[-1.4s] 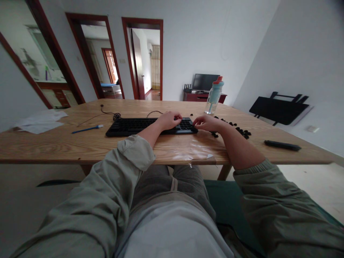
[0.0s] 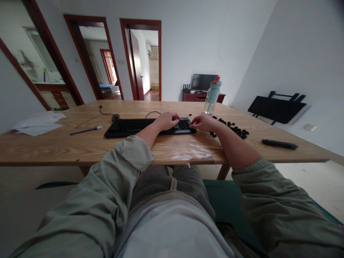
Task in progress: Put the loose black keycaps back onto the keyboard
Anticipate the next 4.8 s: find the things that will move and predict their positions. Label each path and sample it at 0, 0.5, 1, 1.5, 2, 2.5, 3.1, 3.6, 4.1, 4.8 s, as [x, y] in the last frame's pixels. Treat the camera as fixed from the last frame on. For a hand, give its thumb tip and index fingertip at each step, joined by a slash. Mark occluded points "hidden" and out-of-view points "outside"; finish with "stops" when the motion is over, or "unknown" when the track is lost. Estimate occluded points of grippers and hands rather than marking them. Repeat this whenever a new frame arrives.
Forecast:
left hand: [178, 121]/[180, 121] [178, 121]/[180, 120] [178, 121]/[180, 120] [177, 121]/[180, 120] [177, 121]/[180, 120] [177, 120]/[180, 120] [177, 121]/[180, 121] [168, 114]/[171, 114] [150, 121]/[156, 126] [117, 110]/[117, 108]

